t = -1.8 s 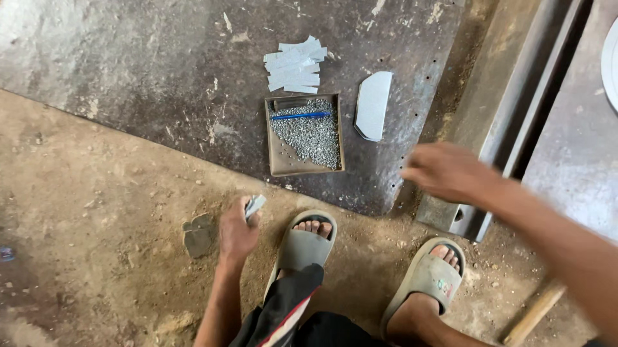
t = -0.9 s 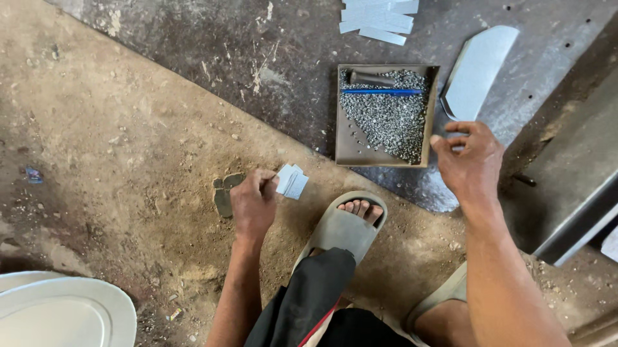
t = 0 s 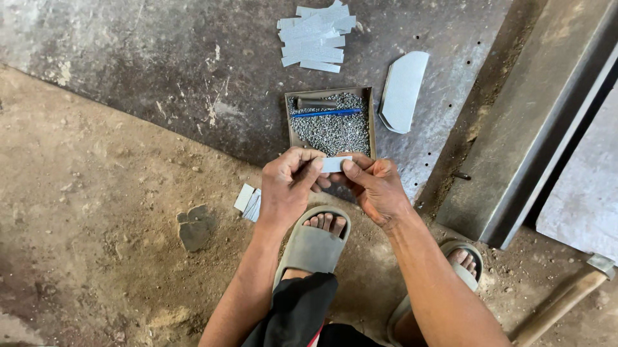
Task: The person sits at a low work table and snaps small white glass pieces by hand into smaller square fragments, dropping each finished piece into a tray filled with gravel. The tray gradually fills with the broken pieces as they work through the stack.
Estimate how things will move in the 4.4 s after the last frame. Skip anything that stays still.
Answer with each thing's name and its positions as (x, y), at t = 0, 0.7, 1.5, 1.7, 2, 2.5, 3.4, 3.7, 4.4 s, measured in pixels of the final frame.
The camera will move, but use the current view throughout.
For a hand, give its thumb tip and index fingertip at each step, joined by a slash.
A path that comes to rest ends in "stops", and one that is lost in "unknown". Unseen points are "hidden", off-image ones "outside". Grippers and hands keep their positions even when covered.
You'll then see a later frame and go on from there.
short pale strip: (335, 164) (343, 182) (333, 163) (335, 167) (336, 168) (350, 134) stops
left hand: (319, 161)/(322, 159) (334, 175)/(333, 167) (331, 172)/(331, 165) (332, 176)/(331, 170) (332, 176)/(330, 169) (239, 203)/(222, 201) (315, 175)/(317, 171) (318, 178)/(322, 176) (328, 180)/(325, 173)
right hand: (345, 165)/(337, 160) (354, 179)/(346, 180) (338, 177)/(338, 164) (338, 175)/(338, 167) (343, 169)/(343, 168) (346, 164)/(357, 143) (343, 174)/(334, 172) (351, 178)/(338, 175) (342, 178)/(337, 174)

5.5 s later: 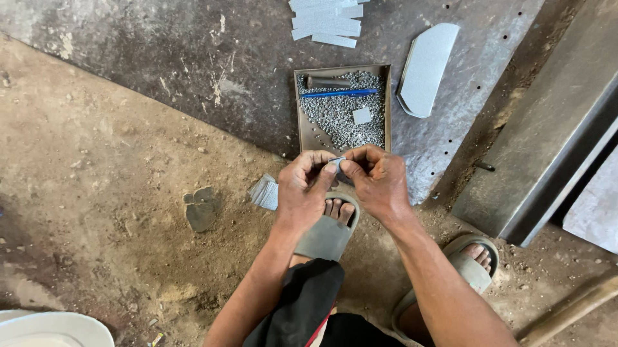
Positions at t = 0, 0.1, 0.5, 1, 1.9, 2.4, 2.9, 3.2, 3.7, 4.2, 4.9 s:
short pale strip: (337, 162) (338, 160) (362, 116) stops
short pale strip: hidden hidden hidden hidden (333, 164) (339, 178) (341, 163) (334, 153) (336, 161) (350, 135) (353, 127)
left hand: (332, 167)/(332, 158) (312, 170)/(307, 153) (271, 196)/(246, 184) (254, 193)/(248, 188) (323, 165)/(324, 153) (327, 169)/(330, 160) (331, 160)/(335, 151) (333, 163)/(335, 151) (337, 167)/(337, 163) (266, 192)/(245, 182) (241, 193)/(241, 195)
right hand: (347, 161)/(347, 159) (350, 158)/(350, 154) (351, 150)/(367, 130) (343, 163)/(345, 157) (351, 160)/(344, 156) (353, 169)/(343, 169) (352, 163)/(345, 156) (342, 165)/(347, 151) (345, 161)/(348, 162) (358, 147)/(366, 138) (351, 160)/(353, 157)

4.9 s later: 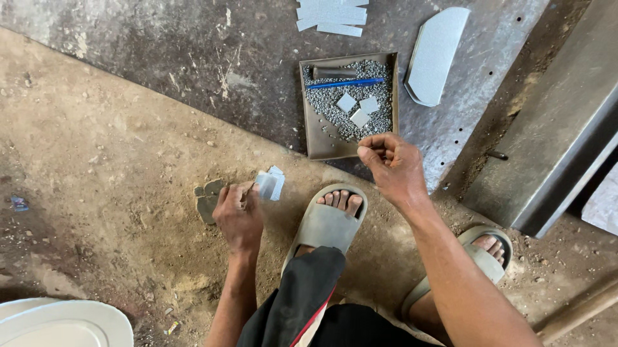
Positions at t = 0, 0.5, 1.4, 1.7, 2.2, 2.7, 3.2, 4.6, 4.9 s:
short pale strip: (263, 183) (331, 155) (343, 176) (345, 152) (342, 153) (344, 151) (341, 157) (343, 116) (343, 116)
left hand: (250, 185)/(250, 188) (320, 162)/(320, 149) (333, 166)/(334, 156) (337, 148)/(340, 144) (339, 153)/(345, 147) (339, 153)/(343, 149) (339, 154)/(343, 153) (322, 158)/(323, 145) (330, 154)/(333, 150)
right hand: (359, 151)/(360, 148) (349, 155)/(346, 154) (358, 167)/(349, 165) (361, 154)/(352, 149) (344, 164)/(344, 156) (343, 162)/(350, 156) (346, 156)/(350, 158) (355, 152)/(349, 149) (363, 154)/(352, 149)

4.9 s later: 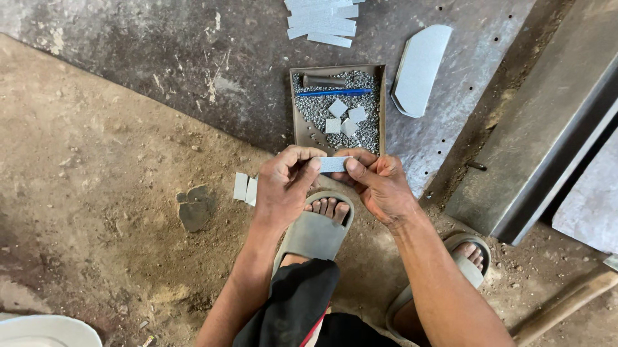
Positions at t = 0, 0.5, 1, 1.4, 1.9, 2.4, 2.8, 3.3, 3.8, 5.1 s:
short pale strip: (332, 165) (332, 182) (327, 166) (323, 160) (327, 167) (334, 109) stops
short pale strip: hidden hidden hidden hidden hidden hidden (254, 177) (327, 162) (327, 168) (326, 157)
left hand: (318, 163)/(321, 158) (320, 174)/(321, 162) (323, 167)/(324, 155) (320, 167)/(319, 162) (316, 170)/(314, 162) (240, 189)/(227, 191) (249, 185)/(246, 186) (312, 166)/(311, 155) (315, 165)/(314, 164) (325, 164)/(327, 157)
right hand: (350, 163)/(340, 158) (346, 177)/(336, 178) (333, 169)/(328, 161) (327, 169)/(326, 159) (336, 163)/(336, 162) (347, 152)/(347, 147) (327, 170)/(326, 165) (338, 164)/(333, 162) (344, 166)/(334, 163) (333, 171)/(333, 153)

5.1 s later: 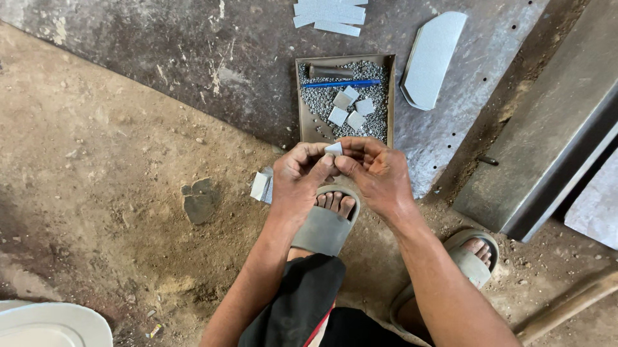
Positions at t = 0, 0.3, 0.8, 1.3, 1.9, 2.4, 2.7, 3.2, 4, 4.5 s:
short pale strip: (333, 149) (336, 153) (344, 151) (347, 120) stops
short pale strip: hidden hidden hidden hidden (320, 166) (322, 167) (323, 168) (330, 201) (332, 153) (334, 159)
left hand: (332, 157)/(334, 149) (334, 162)/(334, 157) (297, 156)/(288, 141) (258, 192)/(246, 189) (315, 172)/(316, 165) (309, 163)/(312, 162) (309, 164)/(313, 163) (315, 186)/(315, 178) (327, 159)/(333, 160) (331, 164)/(329, 170)
right hand: (339, 164)/(340, 146) (342, 161)/(343, 152) (351, 149)/(353, 139) (346, 152)/(349, 140) (332, 167)/(330, 164) (337, 163)/(329, 159) (339, 164)/(329, 161) (341, 188)/(331, 189) (336, 167)/(342, 143) (335, 168)/(335, 159)

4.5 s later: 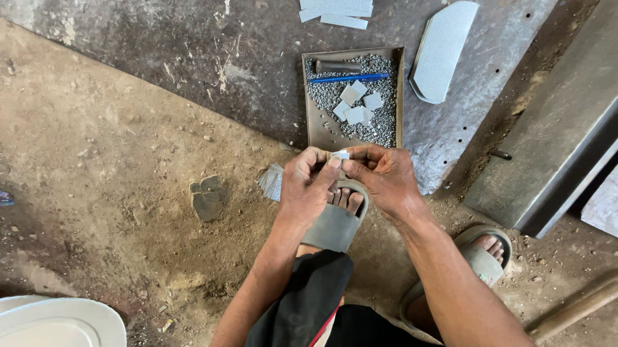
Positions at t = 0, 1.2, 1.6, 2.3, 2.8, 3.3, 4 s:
short pale strip: (341, 155) (355, 107) stops
short pale strip: hidden hidden (264, 183) (335, 156) (343, 147) (275, 107) (347, 145)
left hand: (338, 161)/(337, 166) (279, 193)/(263, 189) (268, 188)/(261, 189) (318, 154)/(323, 156) (323, 144)/(327, 146) (251, 112)/(260, 117) (329, 139)/(332, 139)
right hand: (342, 165)/(343, 155) (365, 144)/(373, 128) (354, 152)/(353, 148) (343, 157)/(339, 152) (370, 141)/(357, 134) (475, 91)/(430, 67) (372, 138)/(363, 135)

